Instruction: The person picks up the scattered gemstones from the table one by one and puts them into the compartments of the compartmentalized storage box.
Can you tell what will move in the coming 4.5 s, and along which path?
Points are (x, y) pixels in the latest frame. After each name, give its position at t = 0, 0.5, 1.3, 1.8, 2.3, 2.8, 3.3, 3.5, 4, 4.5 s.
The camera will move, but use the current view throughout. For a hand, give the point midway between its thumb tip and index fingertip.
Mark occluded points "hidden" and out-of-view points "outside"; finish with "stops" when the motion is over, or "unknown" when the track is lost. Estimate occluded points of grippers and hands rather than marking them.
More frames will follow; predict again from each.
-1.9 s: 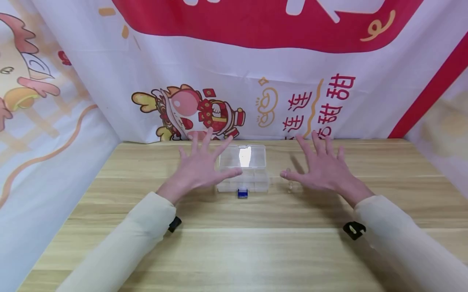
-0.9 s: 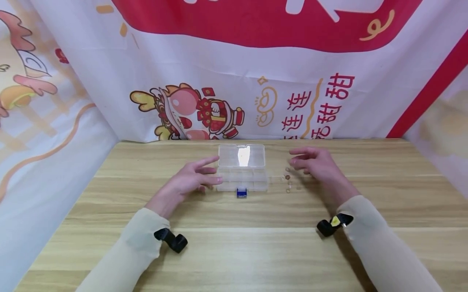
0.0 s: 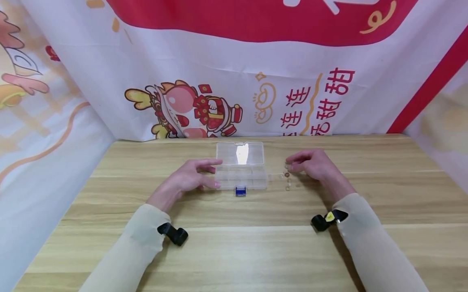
small pale round gemstone: (287, 167) (287, 167) (287, 166) (287, 167) (285, 164) (282, 161) (277, 161) (275, 161) (267, 163) (261, 167)
right hand: (284, 163) (283, 167) (284, 166) (283, 165) (282, 162) (279, 161) (275, 162) (272, 162) (265, 165) (259, 167)

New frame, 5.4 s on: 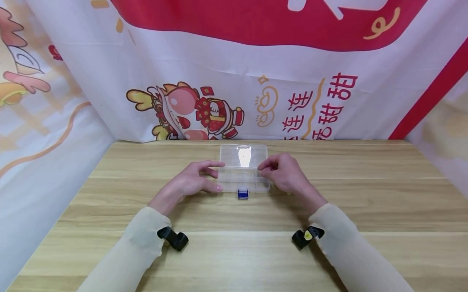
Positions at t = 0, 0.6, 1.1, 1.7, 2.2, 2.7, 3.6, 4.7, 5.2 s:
right hand: (258, 172) (259, 172) (259, 172) (259, 172) (259, 172) (265, 162) (281, 160) (282, 173) (281, 171)

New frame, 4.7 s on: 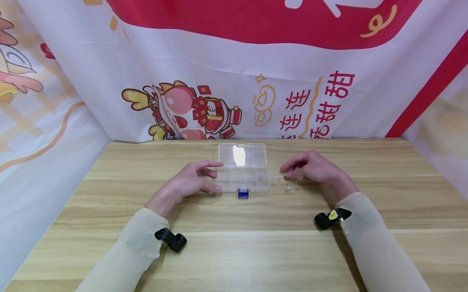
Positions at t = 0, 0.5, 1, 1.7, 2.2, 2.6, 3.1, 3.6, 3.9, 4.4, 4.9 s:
small clear gemstone: hidden hidden (281, 175) (281, 175) (281, 176) (281, 175) (282, 170) (280, 163) (279, 162) (275, 160) (273, 160)
right hand: (280, 172) (279, 170) (279, 170) (277, 174) (278, 175) (278, 175) (279, 170) (277, 164) (277, 163) (273, 161) (269, 160)

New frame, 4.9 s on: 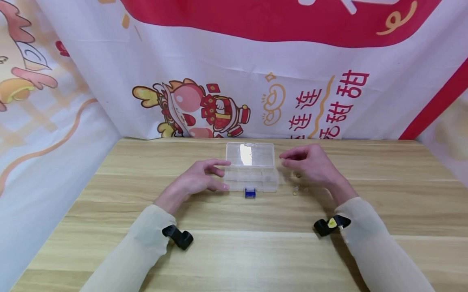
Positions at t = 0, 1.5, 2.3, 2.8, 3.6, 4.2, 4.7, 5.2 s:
small clear gemstone: (281, 160) (263, 164) (257, 169) (256, 170) (256, 170) (256, 171) hidden hidden
right hand: (278, 161) (260, 165) (255, 169) (254, 170) (252, 171) (253, 170) (253, 170) (257, 164)

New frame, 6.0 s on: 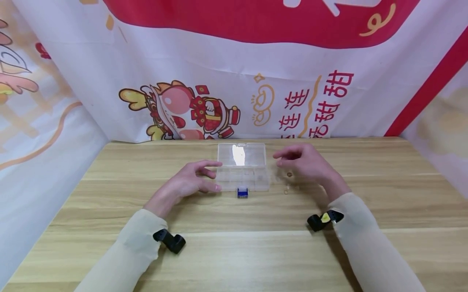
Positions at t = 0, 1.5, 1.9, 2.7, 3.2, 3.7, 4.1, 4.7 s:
small brown round gemstone: (290, 174) (290, 174) (290, 174) (289, 174) (287, 174) (286, 168) (285, 162) (280, 157)
right hand: (272, 161) (284, 173) (284, 174) (284, 174) (282, 173) (282, 168) (281, 162) (276, 157)

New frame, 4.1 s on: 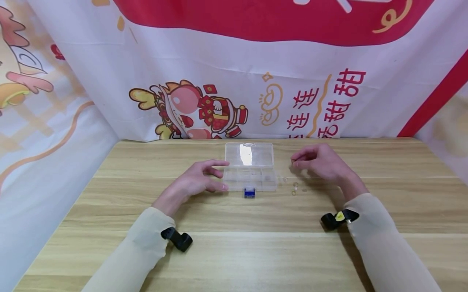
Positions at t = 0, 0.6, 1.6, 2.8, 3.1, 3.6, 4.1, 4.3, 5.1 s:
small brown round gemstone: (293, 162) (288, 157) (274, 158) (255, 161) (252, 162) (247, 164) (245, 166) stops
right hand: (289, 163) (283, 157) (270, 160) (252, 163) (248, 164) (243, 166) (241, 167) stops

